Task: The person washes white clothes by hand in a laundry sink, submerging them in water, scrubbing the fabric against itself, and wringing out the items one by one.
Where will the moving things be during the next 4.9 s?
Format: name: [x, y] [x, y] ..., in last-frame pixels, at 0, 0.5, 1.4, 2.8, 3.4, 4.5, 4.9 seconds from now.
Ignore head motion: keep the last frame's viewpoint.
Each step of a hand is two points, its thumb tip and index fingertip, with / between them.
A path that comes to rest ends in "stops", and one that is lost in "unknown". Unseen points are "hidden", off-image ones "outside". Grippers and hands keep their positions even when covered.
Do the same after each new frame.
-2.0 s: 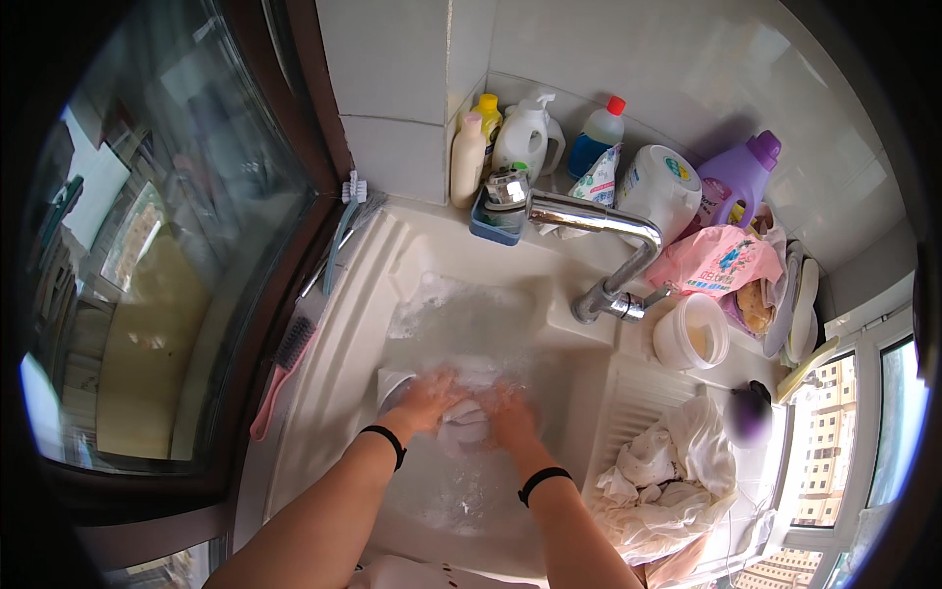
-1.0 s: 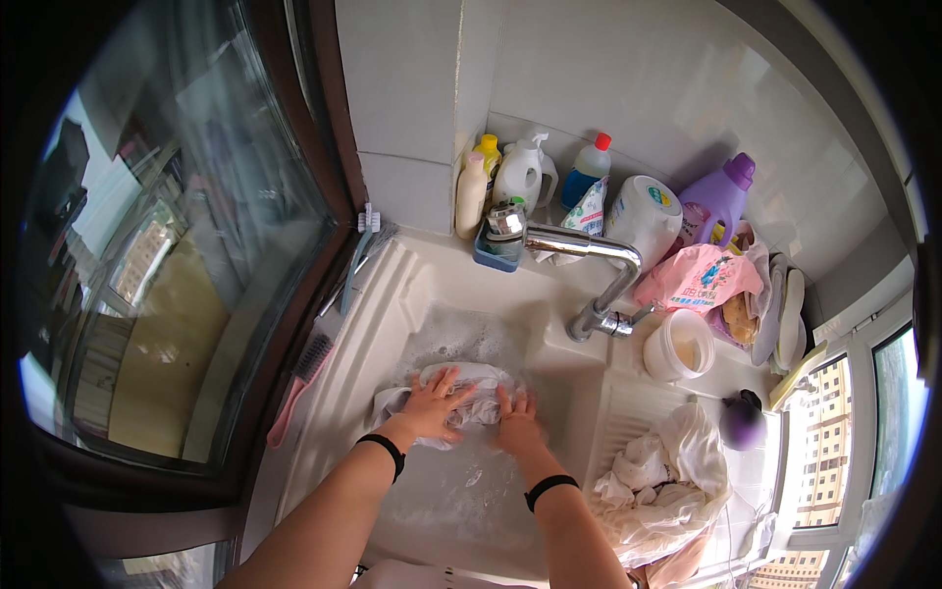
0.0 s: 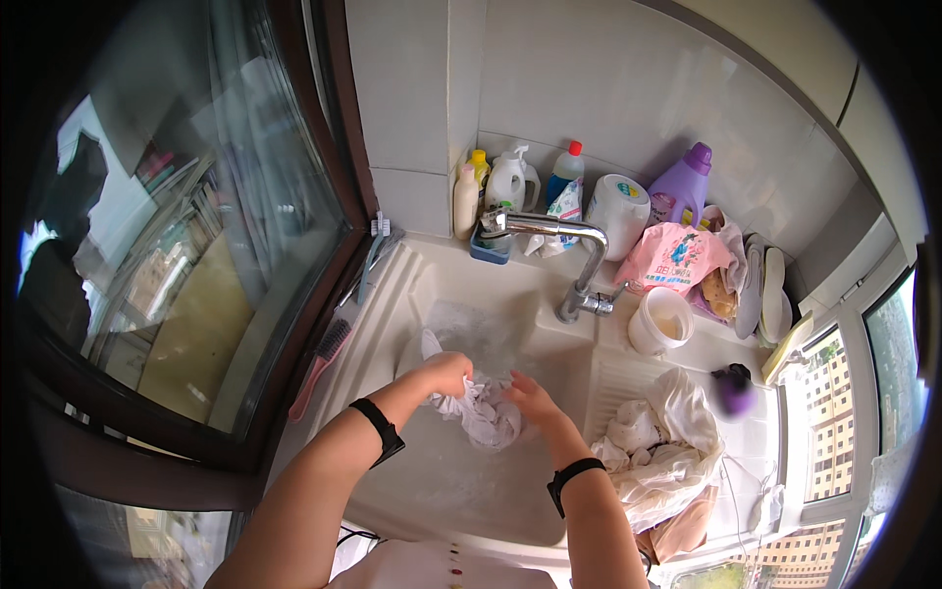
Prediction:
white garment with a stiff brim: [478, 406] [479, 429] [449, 398] [445, 393] [471, 401] [475, 399] [467, 400]
left hand: [450, 401]/[457, 386] [470, 432]/[452, 443] [452, 391]/[468, 394] [442, 378]/[458, 382] [437, 404]/[433, 416] [451, 377]/[435, 393] [455, 425]/[451, 380]
right hand: [497, 404]/[501, 386] [519, 413]/[533, 403] [438, 415]/[446, 413] [429, 415]/[434, 405] [515, 387]/[533, 370] [533, 372]/[555, 352] [472, 434]/[487, 387]

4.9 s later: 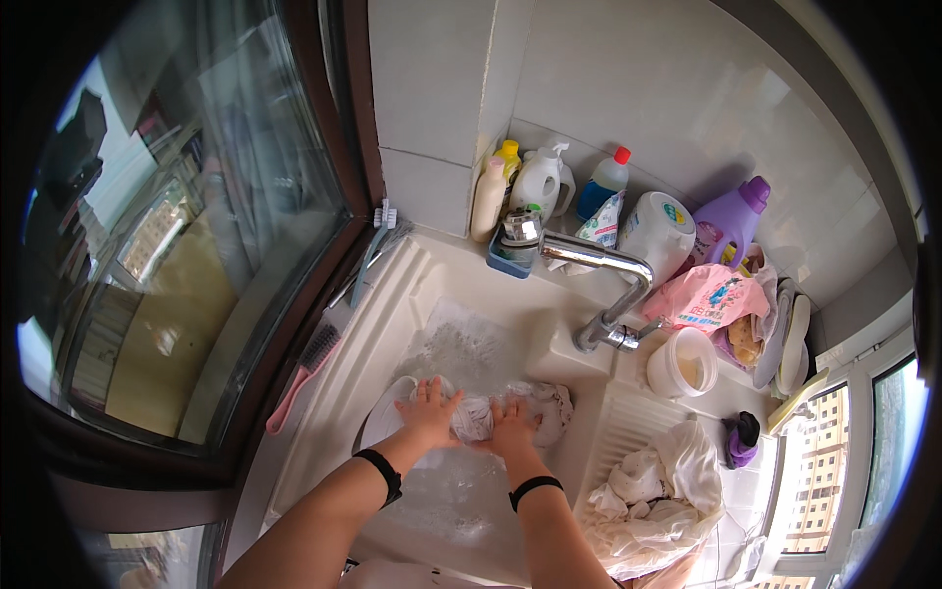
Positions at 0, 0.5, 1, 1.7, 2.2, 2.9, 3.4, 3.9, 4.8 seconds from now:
white garment with a stiff brim: [474, 415] [484, 416] [479, 417] [480, 423] [463, 425] [503, 420] [522, 382] [529, 381] [484, 419]
round metal drain stopper: hidden hidden [462, 332] [493, 337] [506, 371] outside stops
left hand: [457, 442]/[460, 393] [471, 377]/[469, 369] [459, 359]/[458, 358] [470, 359]/[474, 357] [475, 383]/[478, 365] [462, 434]/[460, 379] [509, 366]/[496, 344] [500, 358]/[511, 343] [446, 353]/[493, 356]
right hand: [474, 451]/[497, 401] [491, 450]/[506, 418] [479, 449]/[503, 403] [494, 453]/[505, 415] [476, 460]/[485, 410] [537, 405]/[549, 390] [577, 396]/[564, 375] [564, 390]/[519, 374] [508, 438]/[499, 388]

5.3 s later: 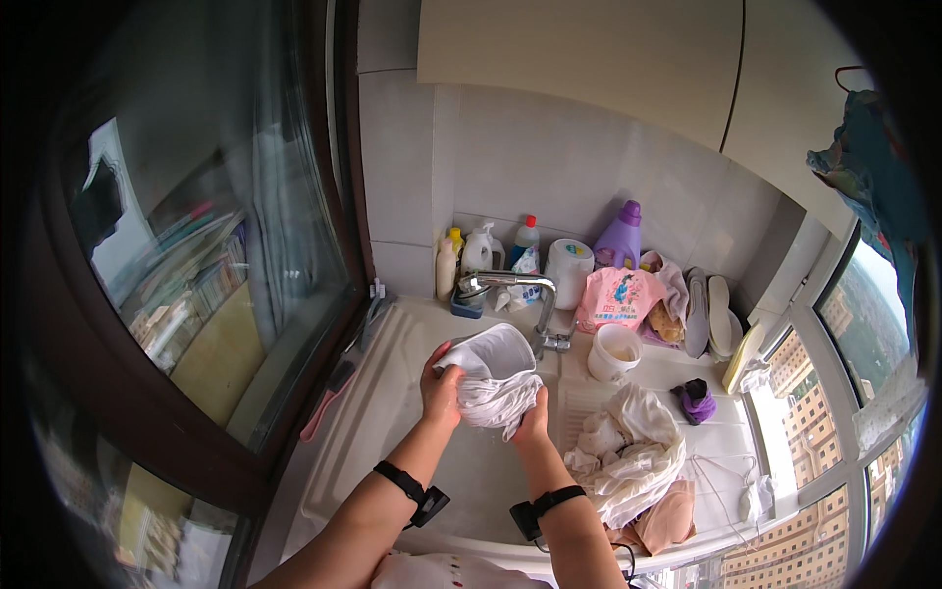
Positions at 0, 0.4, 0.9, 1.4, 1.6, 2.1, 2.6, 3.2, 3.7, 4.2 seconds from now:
white garment with a stiff brim: [493, 383] [490, 409] [494, 392] [494, 397] [488, 399] [480, 393] [514, 410] [521, 400] [535, 431] [494, 417]
left hand: [460, 369]/[453, 347] [496, 412]/[510, 399] [459, 368]/[466, 347] [456, 379]/[487, 401] [458, 378]/[494, 383] [463, 379]/[467, 373] [505, 409]/[500, 389] [505, 449]/[510, 392] [511, 460]/[526, 439] [480, 433]/[473, 397]
right hand: [540, 383]/[516, 373] [491, 397]/[478, 402] [516, 388]/[489, 389] [530, 369]/[509, 367] [505, 385]/[486, 386] [510, 385]/[501, 378] [500, 390]/[474, 395] [512, 393]/[489, 392] [514, 404]/[494, 403] [509, 413]/[481, 426]

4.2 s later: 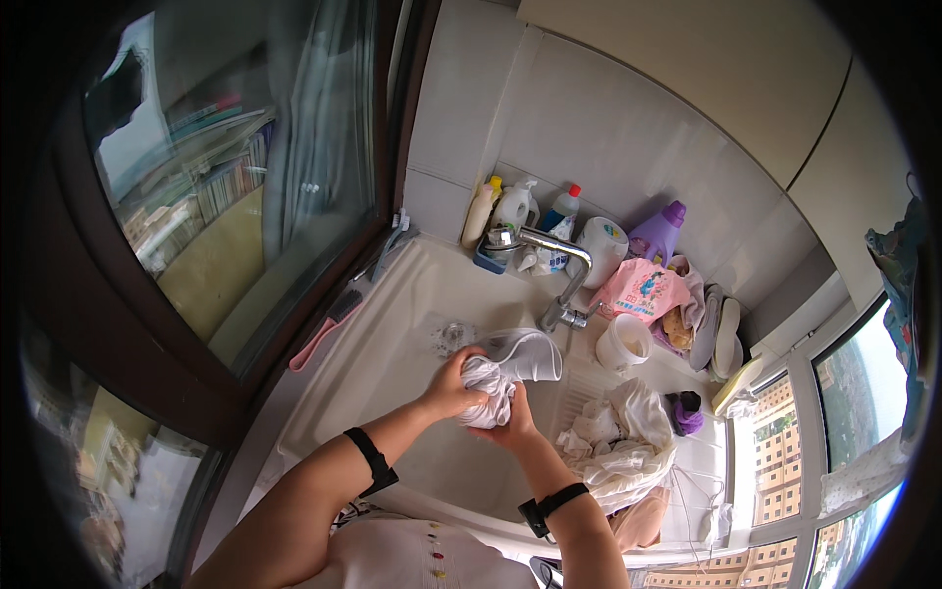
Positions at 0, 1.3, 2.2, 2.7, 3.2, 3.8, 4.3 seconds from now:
white garment with a stiff brim: [499, 380] [500, 413] [497, 326] [501, 351] [557, 371] [562, 380] [644, 406]
left hand: [485, 394]/[485, 355] [503, 404]/[510, 375] [473, 306]/[473, 297] [488, 348]/[483, 327] [536, 418]/[547, 390] [541, 424]/[552, 397] [634, 448]/[622, 398]
right hand: [513, 379]/[480, 386] [532, 359]/[511, 359] [492, 380]/[477, 386] [531, 358]/[498, 342] [558, 377]/[536, 362] [566, 386]/[544, 371] [682, 384]/[686, 384]

